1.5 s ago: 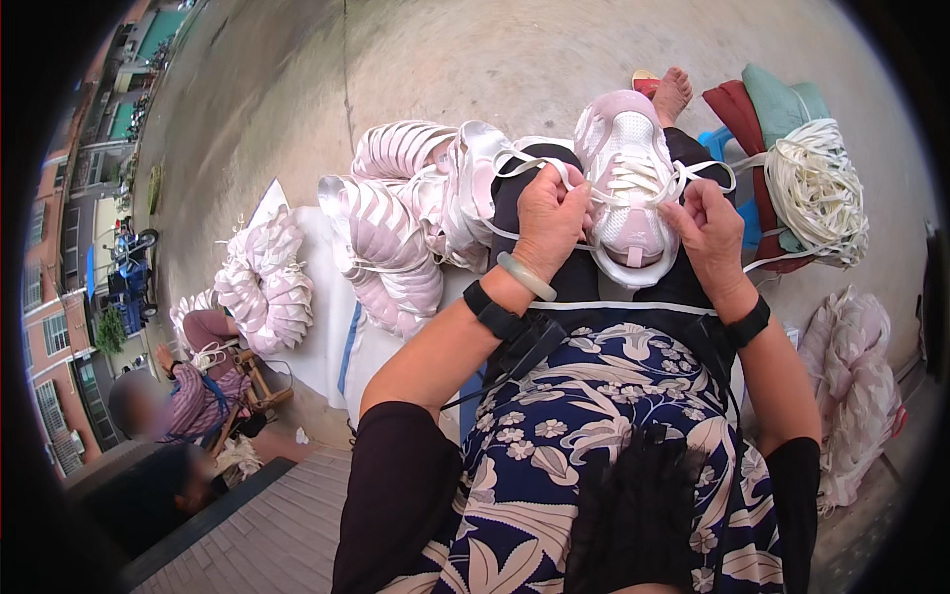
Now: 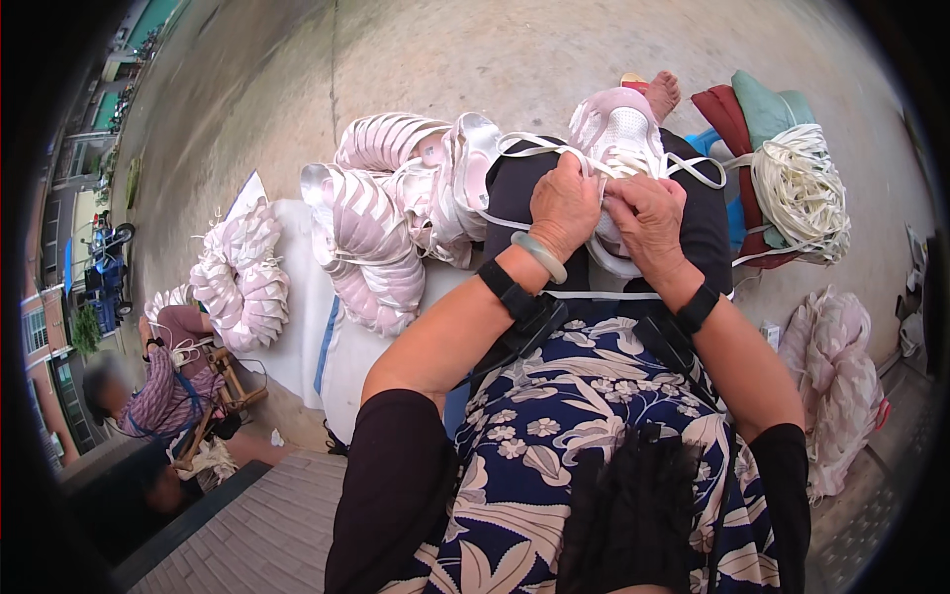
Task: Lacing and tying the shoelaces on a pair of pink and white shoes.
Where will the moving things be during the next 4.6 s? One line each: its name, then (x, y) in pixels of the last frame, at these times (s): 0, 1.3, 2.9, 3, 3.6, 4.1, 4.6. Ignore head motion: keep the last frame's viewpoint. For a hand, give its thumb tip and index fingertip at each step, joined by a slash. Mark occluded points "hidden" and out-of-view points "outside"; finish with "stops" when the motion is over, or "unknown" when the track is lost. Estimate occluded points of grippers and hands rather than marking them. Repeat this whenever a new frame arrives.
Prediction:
white shoelace: (616, 168) (611, 178) (643, 174) (644, 174) (647, 170) (655, 177) (628, 198)
left hand: (592, 177)/(580, 173) (548, 145)/(549, 155) (635, 207)/(635, 196) (636, 207)/(636, 195) (636, 192)/(638, 178) (642, 197)/(639, 189) (524, 248)/(522, 242)
right hand: (609, 201)/(607, 193) (685, 249)/(684, 250) (651, 227)/(658, 193) (651, 227)/(658, 194) (656, 211)/(658, 189) (660, 219)/(662, 197) (659, 236)/(666, 206)

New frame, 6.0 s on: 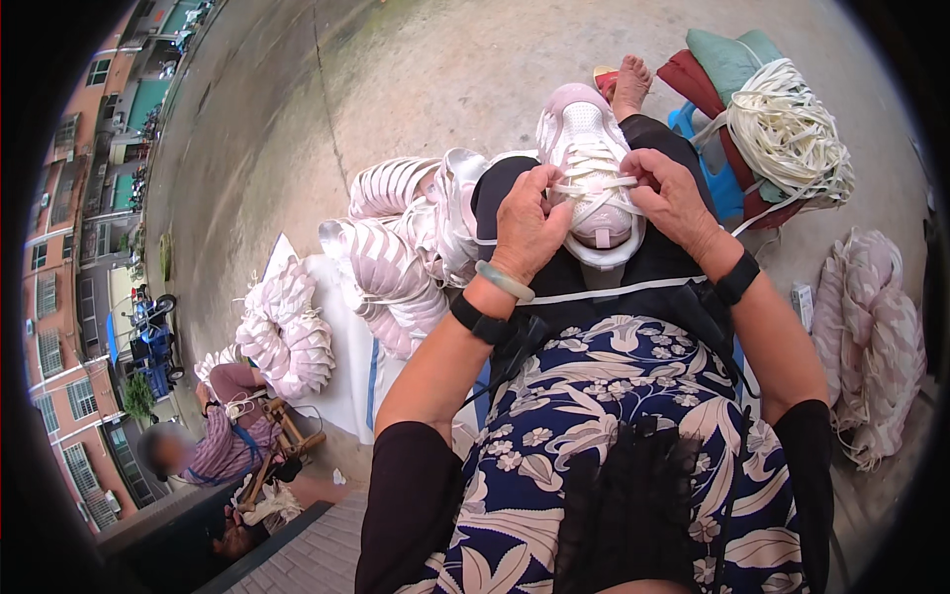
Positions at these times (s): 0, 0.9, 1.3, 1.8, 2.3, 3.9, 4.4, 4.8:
left hand: (567, 206)/(558, 177) (552, 188)/(551, 186) (540, 186)/(532, 185) (551, 229)/(551, 220) (534, 231)/(534, 219) (503, 275)/(501, 273) (418, 243)/(417, 242) (456, 258)/(452, 278)
right hand: (639, 187)/(633, 177) (627, 178)/(632, 174) (638, 182)/(644, 169) (657, 212)/(656, 193) (684, 215)/(685, 207) (693, 183)/(693, 179) (772, 242)/(769, 232) (761, 228)/(760, 235)

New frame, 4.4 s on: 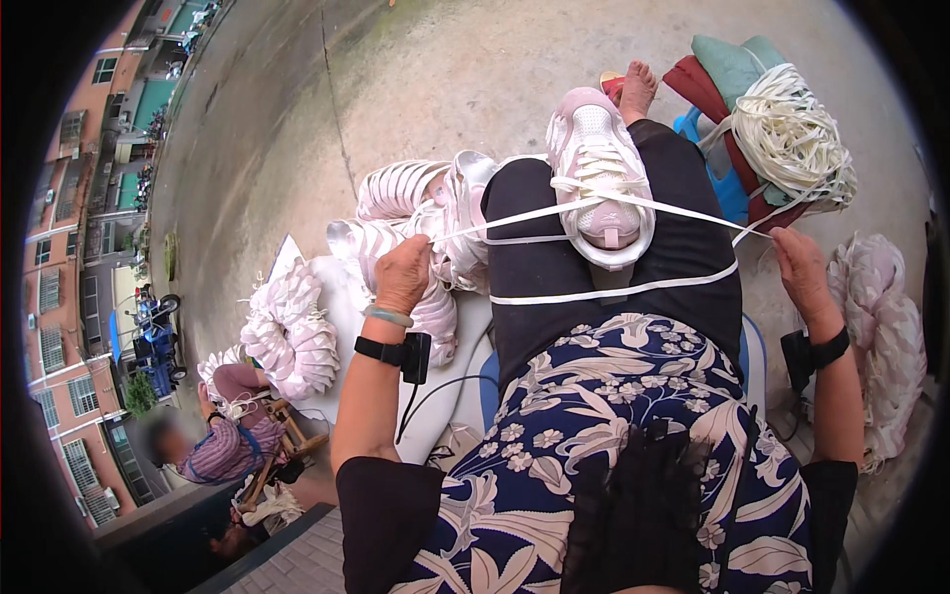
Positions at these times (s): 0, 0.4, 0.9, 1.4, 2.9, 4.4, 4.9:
white shoelace: (603, 190) (603, 191) (607, 194) (611, 183) (581, 193) (596, 180) (591, 181)
left hand: (428, 244)/(427, 243) (466, 259)/(462, 279) (624, 258)/(619, 257) (625, 239)/(623, 235) (419, 192)/(432, 199) (571, 187)/(577, 190) (569, 186)/(573, 188)
right hand: (777, 244)/(774, 234) (765, 230)/(764, 237) (655, 226)/(657, 239) (646, 194)/(643, 192) (600, 252)/(592, 245) (596, 210)/(586, 208) (594, 210)/(590, 213)

